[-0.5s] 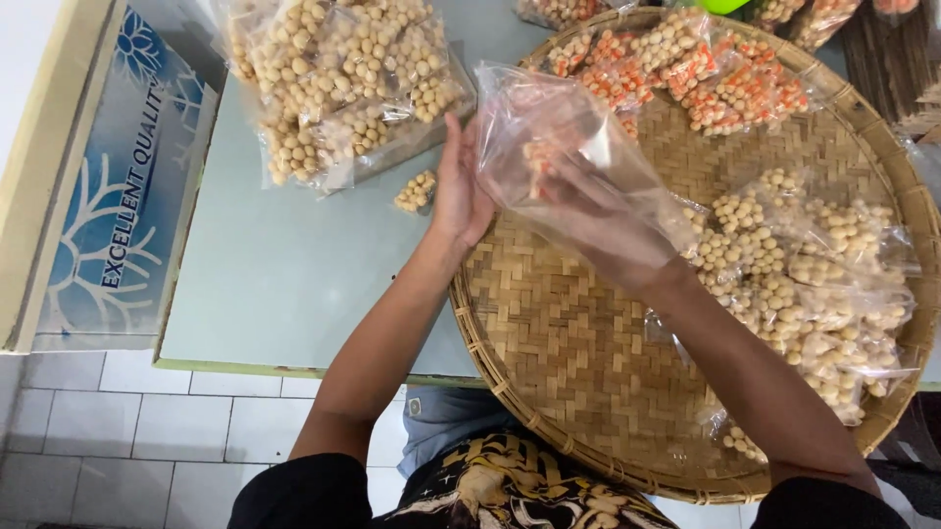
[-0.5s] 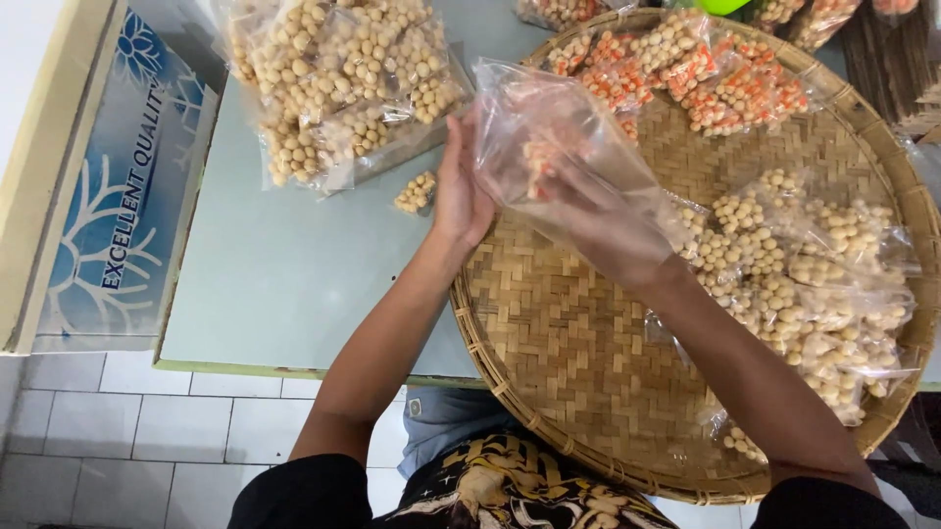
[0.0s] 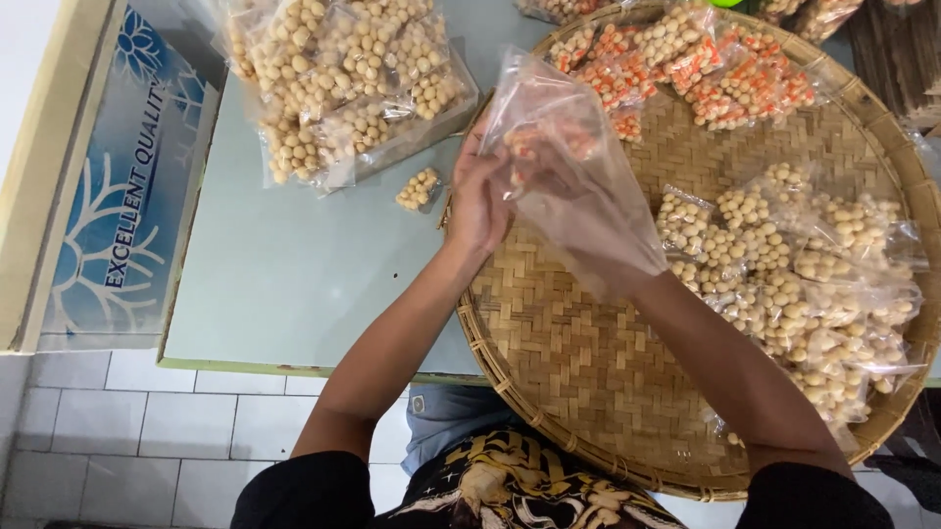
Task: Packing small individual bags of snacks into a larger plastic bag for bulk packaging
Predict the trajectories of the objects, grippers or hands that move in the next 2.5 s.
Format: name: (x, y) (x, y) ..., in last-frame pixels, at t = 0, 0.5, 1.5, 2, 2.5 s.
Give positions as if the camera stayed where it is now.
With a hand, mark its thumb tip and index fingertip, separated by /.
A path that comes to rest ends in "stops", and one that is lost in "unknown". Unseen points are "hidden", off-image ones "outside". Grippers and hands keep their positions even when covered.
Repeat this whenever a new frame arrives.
large clear plastic bag: (573, 173) (596, 191) (568, 202) (490, 144) (501, 122)
small packet of orange and white snacks: (525, 153) (516, 155) (497, 175) (426, 140) (426, 122)
left hand: (506, 151)/(503, 116) (466, 132)/(490, 110) (442, 142)/(511, 152) (392, 110)/(420, 106) (373, 98)/(430, 68)
right hand: (537, 193)/(534, 163) (566, 193)/(569, 196) (545, 220)/(521, 193) (656, 157)/(644, 148) (622, 173)/(630, 151)

